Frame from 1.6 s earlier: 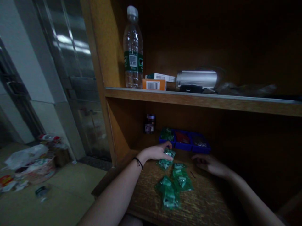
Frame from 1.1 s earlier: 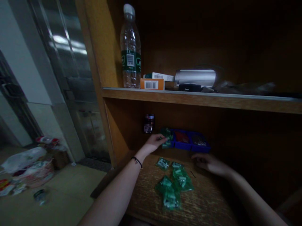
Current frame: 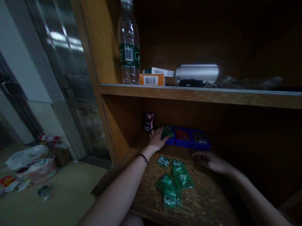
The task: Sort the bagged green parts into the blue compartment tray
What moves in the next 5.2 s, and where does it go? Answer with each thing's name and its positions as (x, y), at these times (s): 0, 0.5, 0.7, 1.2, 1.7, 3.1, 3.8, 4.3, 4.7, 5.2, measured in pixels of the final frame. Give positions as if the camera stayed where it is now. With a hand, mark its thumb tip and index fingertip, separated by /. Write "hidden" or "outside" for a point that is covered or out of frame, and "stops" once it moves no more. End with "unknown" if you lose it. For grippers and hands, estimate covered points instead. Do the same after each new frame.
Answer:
green bag of small parts: (164, 161) (164, 161) (164, 161) (164, 161) (166, 161) (162, 130) hidden hidden hidden hidden
left hand: (169, 136)/(165, 128) (171, 140)/(168, 131) (170, 139)/(166, 130) (168, 138)/(166, 131) (165, 167)/(169, 158) (162, 136)/(161, 127) (167, 139)/(164, 132) (170, 139)/(165, 138) (171, 141)/(166, 139) (165, 144)/(165, 132)

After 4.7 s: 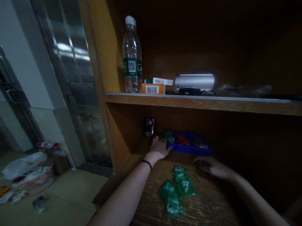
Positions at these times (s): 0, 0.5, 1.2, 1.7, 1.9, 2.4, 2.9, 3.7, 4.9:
green bag of small parts: (179, 169) (179, 169) (179, 169) (179, 169) (179, 169) (175, 167) (178, 163) (176, 156) (172, 155)
left hand: (172, 146)/(167, 144) (167, 150)/(166, 137) (167, 151)/(166, 138) (168, 149)/(170, 146) (177, 164)/(179, 159) (172, 171)/(179, 162) (177, 164)/(179, 163) (171, 158)/(176, 160) (174, 154)/(174, 157)
right hand: (201, 168)/(194, 163) (201, 168)/(194, 163) (201, 168)/(194, 163) (187, 172)/(181, 162) (184, 175)/(181, 171) (193, 160)/(191, 163) (197, 159)/(194, 162) (198, 159)/(196, 161) (199, 161)/(197, 164)

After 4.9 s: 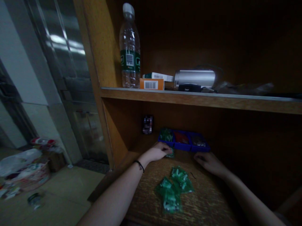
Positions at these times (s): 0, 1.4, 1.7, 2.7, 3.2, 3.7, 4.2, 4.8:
green bag of small parts: (170, 153) (160, 135) (161, 136) hidden hidden hidden hidden hidden
green bag of small parts: (176, 173) (176, 173) (176, 173) (176, 173) (176, 173) (176, 173) (177, 173) (184, 155)
left hand: (172, 152)/(172, 154) (161, 138)/(159, 131) (163, 140)/(161, 133) (160, 135)/(160, 135) (167, 139)/(165, 137) (169, 144)/(167, 142) (176, 153)/(176, 152) (180, 175)/(182, 162)
right hand: (196, 158)/(194, 162) (196, 158)/(194, 161) (196, 159)/(194, 161) (196, 159)/(193, 160) (195, 159)/(192, 161) (191, 157)/(189, 160) (179, 166)/(180, 170) (189, 154)/(187, 157)

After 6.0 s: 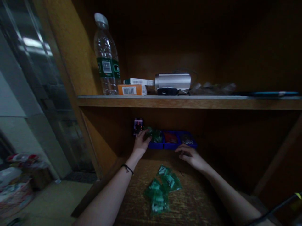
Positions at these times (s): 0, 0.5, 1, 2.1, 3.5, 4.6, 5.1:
green bag of small parts: (150, 132) (153, 139) hidden hidden hidden hidden hidden
green bag of small parts: (164, 171) (164, 171) (164, 172) (165, 164) (149, 139) hidden hidden
left hand: (150, 137)/(150, 130) (153, 143)/(154, 137) (164, 173)/(170, 162) (164, 168)/(169, 159) (150, 143)/(152, 137) (153, 146)/(154, 137) (154, 149)/(154, 137)
right hand: (180, 157)/(175, 154) (181, 157)/(176, 154) (181, 157)/(178, 154) (183, 159)/(178, 156) (183, 162)/(178, 160) (182, 163)/(178, 161) (174, 167)/(172, 165)

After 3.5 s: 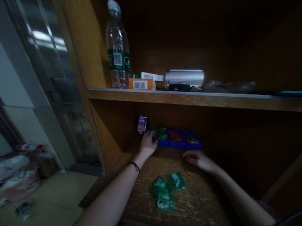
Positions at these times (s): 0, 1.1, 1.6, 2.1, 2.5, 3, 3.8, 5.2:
green bag of small parts: (176, 181) (176, 181) (176, 181) (178, 176) (179, 158) (157, 134) (158, 135) hidden
left hand: (155, 140)/(157, 133) (158, 143)/(159, 133) (159, 145)/(159, 133) (160, 146)/(160, 131) (176, 160)/(178, 158) (156, 135)/(158, 135) (158, 142)/(158, 131) (163, 149)/(168, 142)
right hand: (189, 161)/(183, 158) (188, 161)/(182, 159) (180, 165)/(177, 163) (177, 176)/(172, 167) (181, 154)/(180, 155) (185, 149)/(183, 146) (181, 163)/(177, 160) (168, 188)/(160, 178)

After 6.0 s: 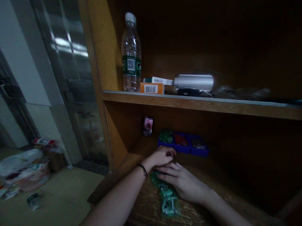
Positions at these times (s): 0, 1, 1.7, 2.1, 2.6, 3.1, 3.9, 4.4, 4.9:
green bag of small parts: (156, 178) (164, 170) (172, 164) (178, 162) (164, 140) (160, 136) hidden hidden hidden
green bag of small parts: (166, 191) (166, 191) (166, 191) (166, 191) (166, 191) (166, 191) (166, 191) (170, 174) (180, 158)
left hand: (171, 158)/(177, 157) (171, 158)/(176, 157) (170, 157)/(173, 154) (175, 163)/(177, 159) (168, 143)/(167, 148) (161, 141)/(162, 135) (166, 149)/(167, 140) (161, 144)/(164, 139) (176, 162)/(177, 164)
right hand: (168, 185)/(156, 178) (167, 176)/(166, 173) (175, 167)/(173, 163) (180, 164)/(178, 160) (188, 155)/(186, 148) (189, 156)/(185, 149) (171, 207)/(163, 183) (174, 180)/(170, 174) (182, 161)/(182, 161)

